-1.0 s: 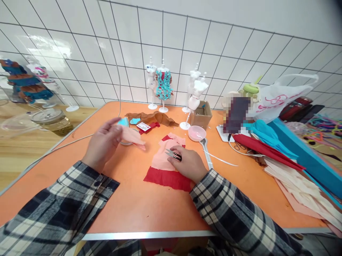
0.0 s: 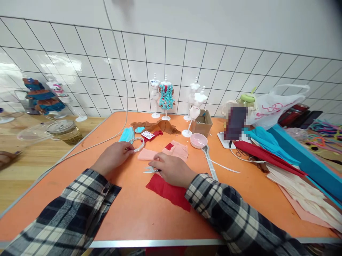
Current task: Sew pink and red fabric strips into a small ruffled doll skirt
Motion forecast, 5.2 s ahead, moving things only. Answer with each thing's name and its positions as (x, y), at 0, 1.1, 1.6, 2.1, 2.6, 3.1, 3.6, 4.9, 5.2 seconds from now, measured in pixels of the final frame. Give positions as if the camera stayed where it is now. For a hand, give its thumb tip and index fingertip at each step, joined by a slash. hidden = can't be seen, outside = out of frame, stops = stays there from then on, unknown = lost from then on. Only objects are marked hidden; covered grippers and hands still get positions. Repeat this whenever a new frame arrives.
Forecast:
large pink fabric piece: (163, 156) (183, 145) (180, 147) (178, 168) (180, 165) (180, 170) (179, 167) (155, 142) (157, 144)
black thread snips: (153, 170) (195, 149) (185, 152) (195, 147) (202, 142) (195, 144) (198, 141) (180, 166) (180, 172)
red fabric strip: (168, 191) (169, 166) (154, 163) stops
left hand: (133, 150)/(133, 152) (171, 183)/(174, 176) (178, 156)/(180, 148) (179, 163)/(177, 157) (180, 183)/(181, 176) (182, 195)/(182, 179) (180, 170)/(183, 167) (168, 152)/(159, 138) (170, 156)/(161, 141)
right hand: (159, 169)/(151, 165) (189, 152)/(190, 153) (179, 153)/(175, 154) (185, 146)/(187, 153) (193, 140)/(190, 144) (188, 147)/(191, 151) (193, 140)/(189, 148) (176, 155)/(176, 171) (173, 158)/(174, 173)

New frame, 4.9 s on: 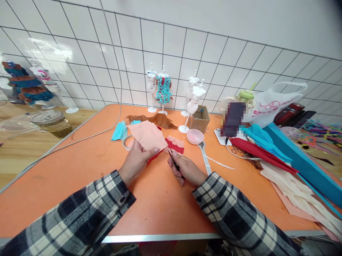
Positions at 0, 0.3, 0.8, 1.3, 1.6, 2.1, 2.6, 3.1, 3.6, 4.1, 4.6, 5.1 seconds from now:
large pink fabric piece: (149, 136) (151, 138) (153, 139) (154, 139) (152, 139) (151, 138) (155, 139) stops
left hand: (162, 147)/(153, 132) (165, 151)/(156, 136) (167, 152)/(157, 138) (168, 151)/(155, 137) (167, 151)/(155, 136) (165, 150)/(154, 134) (167, 152)/(156, 135) (168, 153)/(158, 138) (167, 151)/(157, 135) (169, 155)/(158, 139) stops

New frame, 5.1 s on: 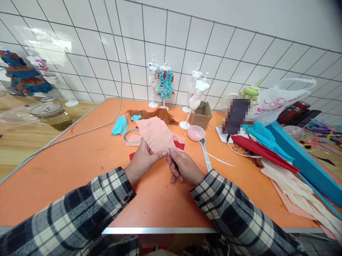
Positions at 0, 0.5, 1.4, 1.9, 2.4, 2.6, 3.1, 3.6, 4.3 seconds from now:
large pink fabric piece: (156, 134) (157, 135) (158, 135) (158, 136) (157, 135) (157, 136) (159, 137) (159, 137) (161, 139)
left hand: (169, 150)/(158, 135) (169, 153)/(159, 136) (165, 146)/(162, 137) (165, 146)/(160, 134) (166, 147)/(159, 135) (165, 146)/(159, 135) (168, 149)/(162, 136) (168, 149)/(162, 136) (163, 145)/(160, 134)
right hand: (169, 147)/(169, 163) (168, 147)/(170, 162) (167, 148)/(170, 163) (166, 148)/(170, 164) (166, 148)/(170, 163) (167, 148)/(170, 163) (166, 148)/(170, 165) (166, 147)/(171, 167) (167, 149)/(174, 169)

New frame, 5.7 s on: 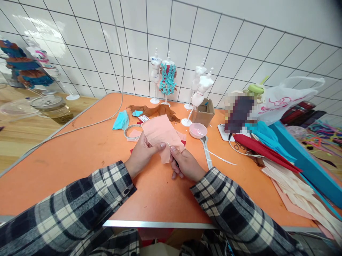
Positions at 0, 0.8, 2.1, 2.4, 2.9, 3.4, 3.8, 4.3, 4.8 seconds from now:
large pink fabric piece: (162, 135) (161, 136) (163, 139) (164, 139) (164, 140) (165, 140) (165, 141) (166, 142) (168, 144)

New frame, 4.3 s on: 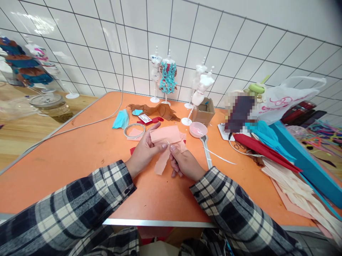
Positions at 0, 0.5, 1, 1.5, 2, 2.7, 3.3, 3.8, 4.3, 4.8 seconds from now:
large pink fabric piece: (166, 141) (168, 143) (168, 144) (168, 145) (167, 148) (167, 150) (166, 150) (166, 152) (167, 155) (168, 154)
left hand: (168, 144)/(160, 122) (169, 143)/(160, 123) (170, 145)/(164, 126) (168, 143)/(162, 126) (166, 141)/(161, 125) (170, 143)/(161, 125) (168, 142)/(161, 128) (167, 141)/(160, 127) (171, 145)/(164, 130) (171, 145)/(164, 129)
right hand: (166, 143)/(171, 158) (167, 143)/(172, 163) (168, 143)/(171, 159) (168, 143)/(171, 160) (167, 144)/(171, 161) (168, 142)/(171, 165) (166, 144)/(170, 160) (167, 144)/(172, 169) (168, 143)/(172, 165) (169, 143)/(169, 160)

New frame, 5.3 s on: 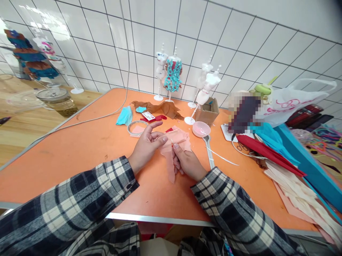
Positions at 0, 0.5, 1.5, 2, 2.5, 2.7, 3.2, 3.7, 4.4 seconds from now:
large pink fabric piece: (168, 149) (169, 150) (167, 148) (167, 152) (167, 151) (167, 151) (167, 152) (151, 150) (151, 149)
black thread snips: (174, 151) (173, 150) (173, 148) (173, 149) (173, 148) (173, 148) (174, 148) (173, 153) (181, 167)
red fabric strip: hidden hidden hidden hidden hidden hidden hidden (174, 149) (179, 153)
pink fabric offcut: hidden hidden hidden hidden hidden hidden hidden (186, 145) (193, 148)
left hand: (170, 138)/(164, 125) (170, 137)/(163, 124) (169, 137)/(161, 123) (172, 141)/(169, 134) (175, 141)/(169, 143) (175, 141)/(169, 143) (176, 144)/(170, 145) (158, 133)/(154, 133) (141, 133)/(145, 133)
right hand: (171, 141)/(175, 163) (170, 142)/(175, 162) (171, 142)/(171, 160) (170, 140)/(173, 160) (170, 141)/(173, 161) (171, 141)/(175, 164) (171, 141)/(174, 162) (170, 153)/(173, 152) (182, 166)/(176, 160)

